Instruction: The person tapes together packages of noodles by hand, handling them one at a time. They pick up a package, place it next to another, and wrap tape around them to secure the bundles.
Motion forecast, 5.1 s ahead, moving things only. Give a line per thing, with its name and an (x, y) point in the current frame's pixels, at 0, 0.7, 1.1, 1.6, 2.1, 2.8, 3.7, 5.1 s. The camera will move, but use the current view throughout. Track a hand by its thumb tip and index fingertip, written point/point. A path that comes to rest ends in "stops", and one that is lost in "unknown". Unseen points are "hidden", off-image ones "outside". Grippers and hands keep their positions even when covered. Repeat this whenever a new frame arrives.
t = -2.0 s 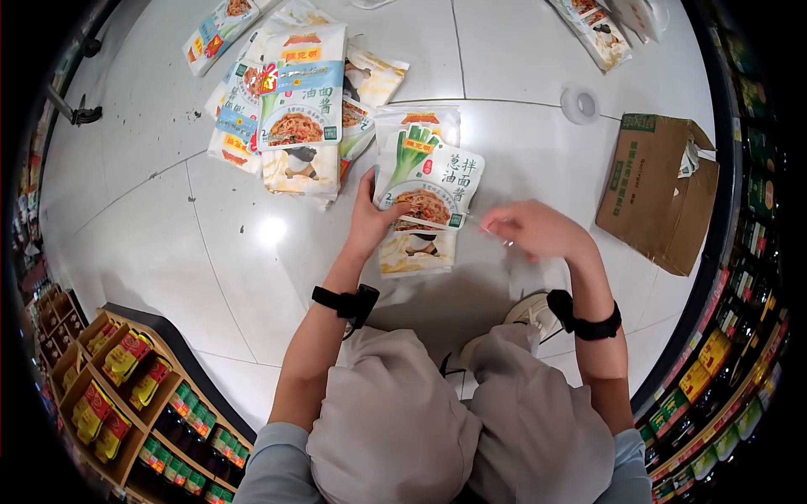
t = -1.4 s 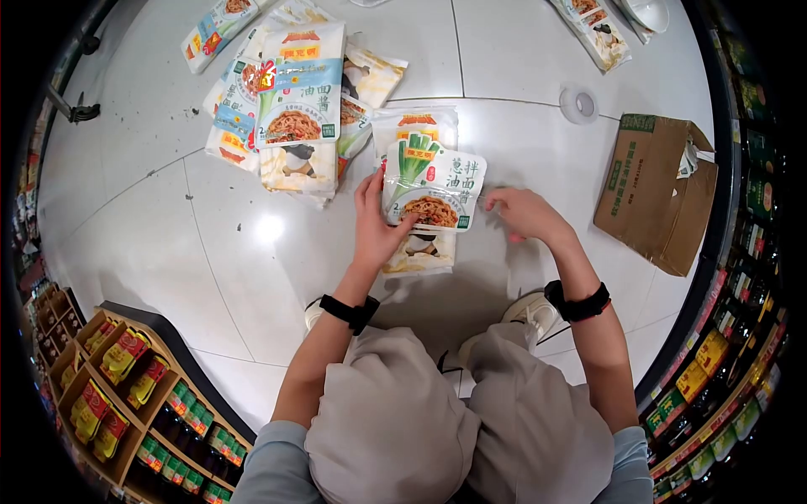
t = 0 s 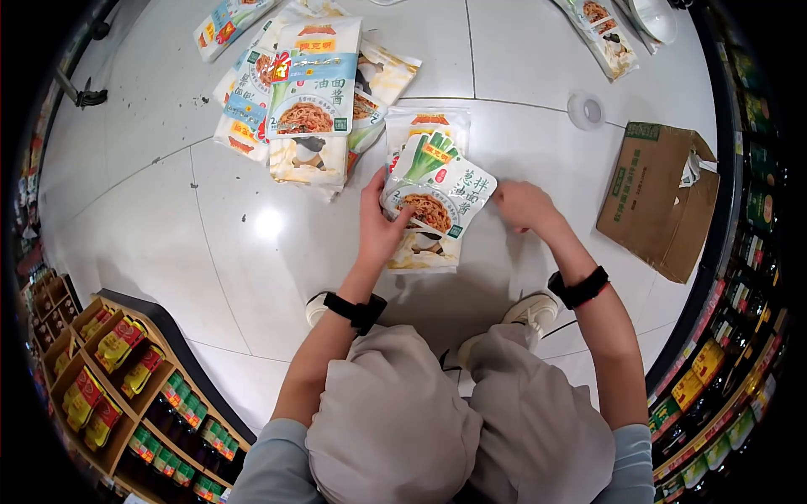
noodle package bundled with green-onion sauce pouches: (430, 194) (432, 195) (432, 195) (435, 197) (452, 196) (454, 200) (454, 192) (450, 191)
left hand: (413, 206)/(384, 169) (422, 213)/(421, 193) (421, 209)/(411, 189) (426, 215)/(402, 189) (418, 199)/(409, 179) (411, 194)/(416, 201) (409, 179)/(411, 183) (374, 184)/(381, 174)
right hand: (506, 196)/(504, 206) (517, 208)/(512, 215) (493, 189)/(496, 194) (499, 195)/(498, 195) (501, 197)/(483, 189) (502, 197)/(490, 200) (507, 198)/(500, 202) (507, 202)/(500, 209)

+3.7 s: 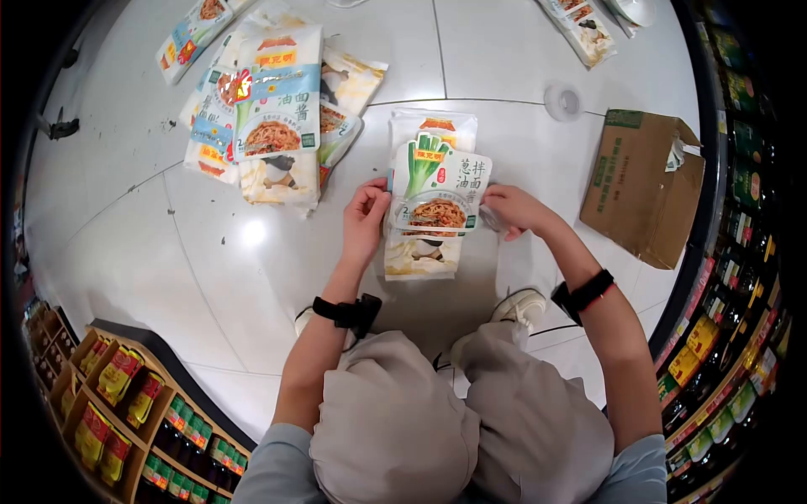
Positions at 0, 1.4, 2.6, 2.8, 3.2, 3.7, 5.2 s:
noodle package bundled with green-onion sauce pouches: (431, 198) (427, 197) (417, 202) (402, 190) (419, 185) (419, 180) (405, 186)
clear tape roll: (492, 218) hidden (455, 259) (438, 252) (457, 227) (450, 234) (433, 242)
left hand: (383, 190)/(386, 193) (349, 198)/(355, 186) (412, 209)/(426, 204) (402, 208)/(419, 197) (429, 212)/(433, 212) (430, 228)/(433, 220) (391, 210)/(376, 179)
right hand: (486, 200)/(479, 204) (486, 204)/(479, 211) (459, 227)/(446, 233) (444, 225)/(433, 229) (450, 221)/(444, 202) (441, 219)/(436, 216) (428, 222)/(423, 223)

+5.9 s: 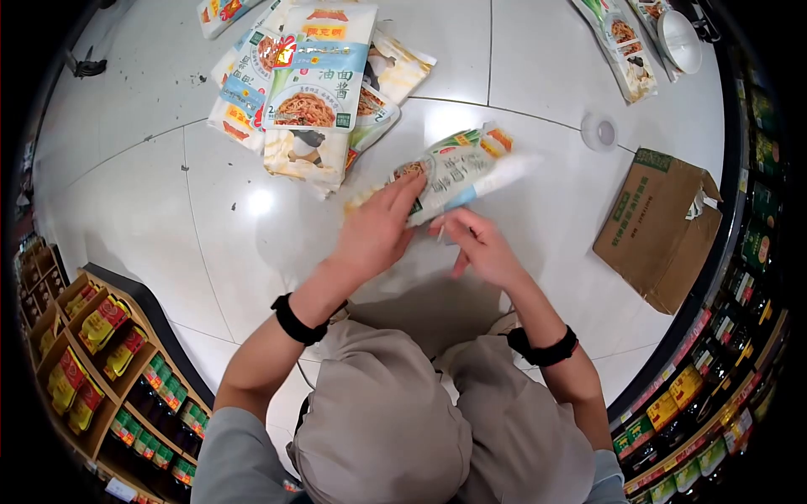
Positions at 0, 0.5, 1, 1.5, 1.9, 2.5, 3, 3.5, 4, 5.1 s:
noodle package bundled with green-onion sauce pouches: (435, 180) (432, 171) (428, 159) (424, 170) (429, 171) (431, 167) (403, 179) (426, 209) (437, 219) (446, 195)
clear tape roll: (450, 234) (450, 215) (429, 200) (475, 228) (455, 232) (447, 229) (469, 234) (496, 244) (486, 250) (449, 249)
left hand: (411, 223)/(421, 173) (402, 206)/(396, 166) (396, 189)/(392, 179) (348, 143)/(350, 150) (391, 150)/(383, 140) (434, 225)/(427, 149) (391, 197)/(399, 148) (381, 202)/(426, 202) (397, 203)/(432, 203) (428, 225)/(426, 217)
right hand: (450, 219)/(433, 221) (438, 189)/(421, 196) (408, 170)/(401, 182) (465, 211)/(465, 208) (450, 207)/(448, 207) (445, 205)/(439, 204) (466, 223)/(457, 204) (487, 222)/(482, 224) (485, 224)/(471, 217) (451, 235)/(440, 229)

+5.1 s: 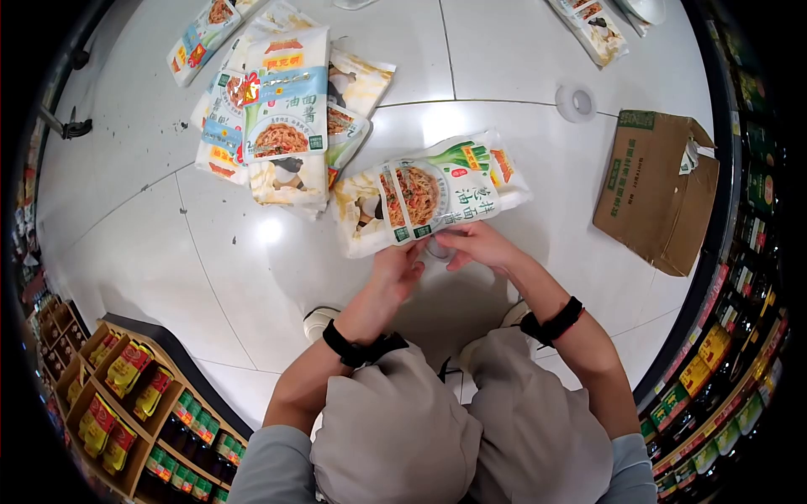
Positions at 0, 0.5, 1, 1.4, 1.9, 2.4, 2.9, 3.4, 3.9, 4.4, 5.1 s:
noodle package bundled with green-onion sauce pouches: (429, 195) (429, 195) (432, 191) (433, 191) (433, 202) (438, 201) (430, 191) (408, 143) (410, 164) (417, 161) (409, 172)
clear tape roll: (440, 248) (440, 253) (440, 249) (442, 250) (448, 258) (448, 254) (448, 249) (425, 212) (468, 203) (466, 195) (477, 213)
left hand: (416, 228)/(414, 221) (422, 239)/(425, 236) (394, 153)/(384, 146) (402, 160)/(390, 157) (400, 171)/(390, 180) (405, 188)/(401, 168) (419, 245)/(433, 237) (381, 153)/(372, 145) (366, 160)/(360, 163) (420, 227)/(395, 182) (376, 248)/(374, 179)
right hand: (439, 234)/(428, 230) (434, 233)/(429, 237) (437, 235)/(432, 235) (438, 236)/(433, 234) (442, 249)/(435, 244) (442, 245)/(433, 238) (436, 224)/(425, 221) (428, 200)/(406, 187) (461, 183)/(468, 192) (458, 171)/(454, 176) (476, 202)/(464, 196)

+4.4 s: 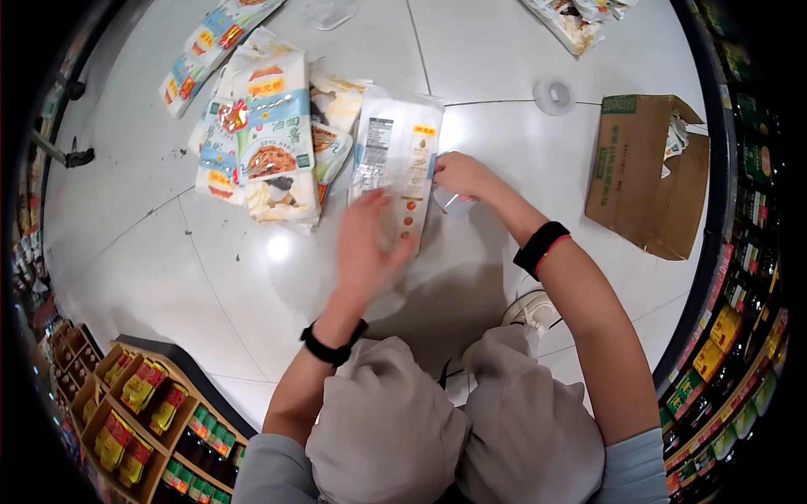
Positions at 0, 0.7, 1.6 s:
noodle package bundled with green-onion sauce pouches: (395, 170) (389, 181) (407, 193)
clear tape roll: (451, 198) (456, 215) (484, 198)
left hand: (404, 233)/(375, 192) (363, 256)/(357, 191) (375, 200)/(384, 200)
right hand: (441, 176)/(439, 181) (452, 204)/(443, 199) (478, 203)/(486, 199)

